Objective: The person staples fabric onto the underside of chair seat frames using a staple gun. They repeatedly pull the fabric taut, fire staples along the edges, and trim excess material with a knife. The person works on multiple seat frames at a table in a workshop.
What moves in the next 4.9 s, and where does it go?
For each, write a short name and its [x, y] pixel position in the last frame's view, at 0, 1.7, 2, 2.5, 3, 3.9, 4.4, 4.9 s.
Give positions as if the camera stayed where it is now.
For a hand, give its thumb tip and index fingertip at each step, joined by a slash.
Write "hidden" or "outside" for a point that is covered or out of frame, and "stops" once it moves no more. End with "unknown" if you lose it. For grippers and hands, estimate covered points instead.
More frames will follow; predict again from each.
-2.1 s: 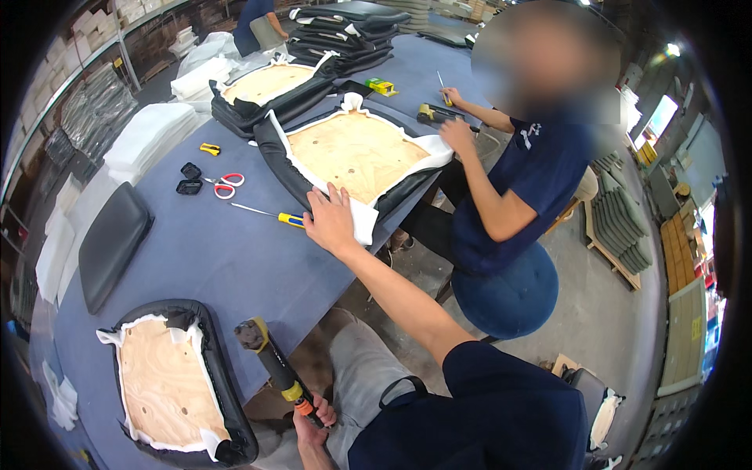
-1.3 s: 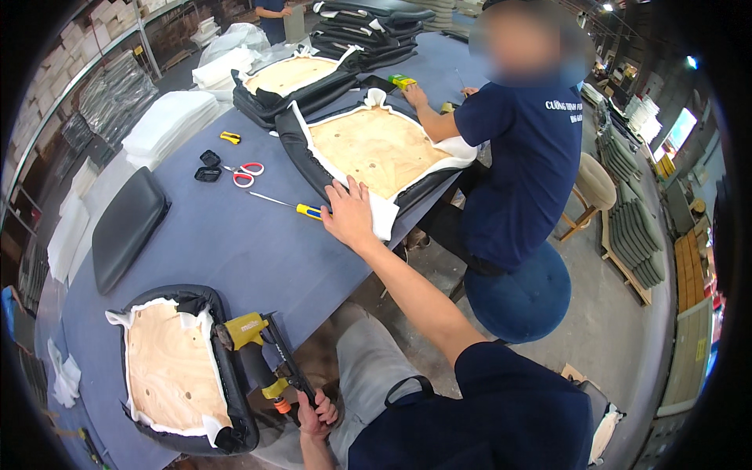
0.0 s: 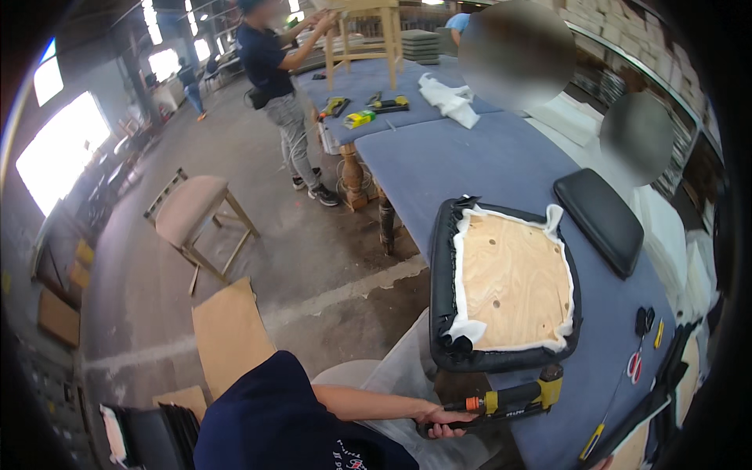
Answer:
yellow and black staple gun: [517, 397] [493, 377] [512, 415] [513, 414] [511, 413] [496, 415] [533, 461] [491, 436]
strip of metal staples: hidden outside outside [559, 440] [547, 420] hidden hidden hidden
left hand: [475, 416]/[454, 433] [458, 399]/[435, 413] [442, 417]/[444, 421] [452, 429]/[470, 410] [447, 430]/[463, 409] [444, 421]/[461, 400] [456, 410]/[483, 373] [460, 345]/[467, 334]
right hand: [603, 463]/[610, 458] outside outside [539, 424]/[581, 436] [526, 406]/[568, 417] [514, 422]/[504, 406] outside/[552, 451] [456, 443]/[475, 433]

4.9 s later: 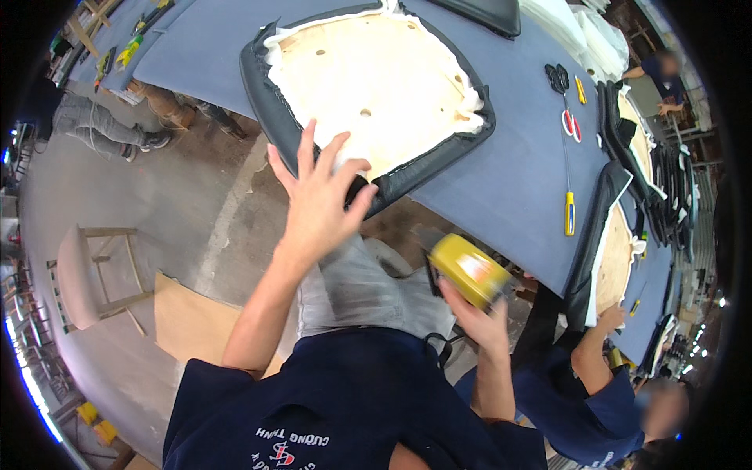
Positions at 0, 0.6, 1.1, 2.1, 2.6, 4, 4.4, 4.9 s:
yellow and black staple gun: [468, 271] [414, 237] [391, 235] [514, 181] [508, 187] [508, 201] [527, 198] [533, 205]
black padded seat with plywood base: [370, 100] [370, 97] [367, 88] [402, 79] outside stops
left hand: [367, 191]/[366, 175] [372, 182]/[367, 181] [369, 174]/[366, 174] [358, 139]/[365, 134] [380, 12]/outside [385, 129]/[397, 104] [391, 138]/[396, 112] [399, 173]/[398, 141]
right hand: [436, 297]/[449, 277] [399, 250]/[416, 226] [383, 254]/[401, 232] [510, 208]/[532, 193] [507, 213]/[528, 197] [683, 233]/[686, 244] [551, 234]/[565, 222] [549, 245]/[559, 236]

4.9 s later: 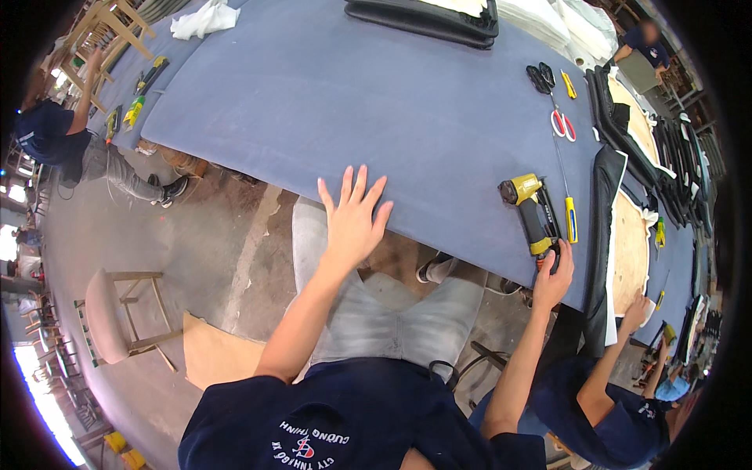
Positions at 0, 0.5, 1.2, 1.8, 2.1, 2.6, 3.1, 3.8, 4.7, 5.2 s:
black padded seat with loose white corners: hidden hidden hidden hidden hidden hidden hidden hidden [619, 229] outside
left hand: [386, 207]/[380, 177] [399, 223]/[389, 185] [396, 259]/[397, 209] [406, 254]/[410, 212] [403, 238]/[408, 196] [369, 168]/[360, 138] [364, 165]/[357, 140] [377, 176]/[376, 153] [333, 98]/[325, 58] [92, 78]/[121, 55]
right hand: [552, 253]/[562, 241] [547, 256]/[555, 245] [534, 247]/[549, 241] [533, 247]/[548, 242] [534, 249]/[550, 244] [587, 180]/[587, 169] [446, 179]/[445, 155] [663, 333]/[660, 282] [605, 330]/[603, 283] [681, 154]/[667, 117]

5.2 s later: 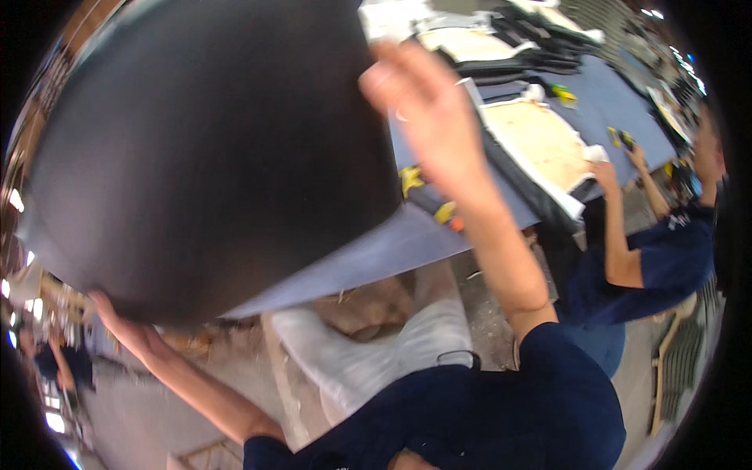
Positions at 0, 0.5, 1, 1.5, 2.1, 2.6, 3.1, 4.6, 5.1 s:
yellow and black staple gun: [425, 197] [425, 197] [425, 197] [425, 197] [425, 197] [425, 197] [428, 187] [420, 278] [418, 326]
black padded seat with loose white corners: [211, 153] [280, 243] [284, 251] [277, 260] [272, 235] [291, 242] stops
left hand: [92, 292]/[99, 274] [320, 336]/[292, 303] [384, 324]/[373, 286] [395, 325]/[378, 303] [381, 238]/[361, 228] [406, 244]/[392, 234] [412, 254]/[404, 234] [381, 258]/[370, 237] [364, 297]/[356, 275]
right hand: [364, 78]/[368, 57] [397, 307]/[393, 314] [403, 305]/[407, 315] [402, 293]/[410, 307] [423, 212]/[397, 210] [430, 221]/[397, 222] [442, 214]/[451, 186] [425, 294]/[418, 274] [417, 339]/[410, 310]

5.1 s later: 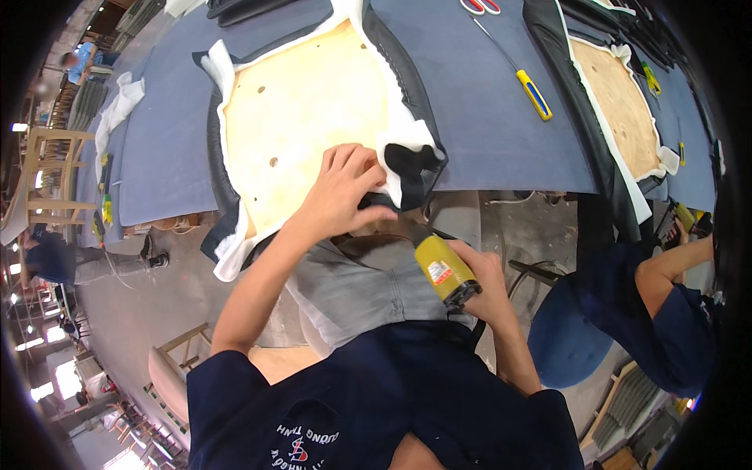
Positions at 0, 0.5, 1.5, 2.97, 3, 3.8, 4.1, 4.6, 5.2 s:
yellow and black staple gun: [444, 269] [430, 255] [497, 191] [533, 150] [533, 146] [527, 143] [519, 148] [490, 200] [407, 244]
left hand: [387, 211]/[384, 181] [388, 185]/[380, 180] [383, 212]/[354, 179] [376, 212]/[361, 162] [374, 211]/[359, 163] [102, 130]/[100, 115] [363, 217]/[355, 163] [380, 193]/[374, 180] [379, 189]/[370, 186]
right hand: [437, 283]/[440, 245] [420, 268]/[424, 238] [479, 212]/[489, 180] [524, 175]/[536, 164] [524, 171]/[536, 162] [516, 154]/[531, 144] [514, 168]/[521, 151] [478, 222]/[485, 186] [398, 259]/[404, 224]

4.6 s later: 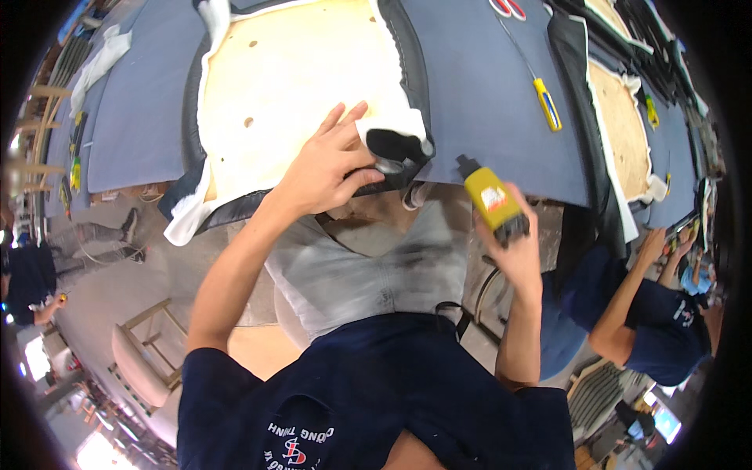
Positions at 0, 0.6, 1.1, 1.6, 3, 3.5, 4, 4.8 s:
yellow and black staple gun: [493, 202] [400, 242] [424, 238] [491, 215] [451, 239] [433, 234] [435, 248] [381, 211]
black padded seat with loose white corners: [300, 100] [298, 105] [291, 88] [292, 86] [300, 86] [288, 74] [291, 91] [279, 87]
left hand: [373, 179]/[368, 164] [374, 175]/[364, 170] [368, 201]/[374, 157] [418, 187]/[399, 154] [404, 179]/[389, 156] [381, 163]/[361, 147] [365, 153]/[348, 150] [364, 145]/[348, 149]
right hand: [476, 222]/[488, 186] [387, 253]/[397, 215] [416, 251]/[424, 234] [469, 226]/[485, 211] [432, 254]/[445, 226] [425, 249]/[442, 219] [421, 266]/[436, 224] [382, 237]/[396, 202]

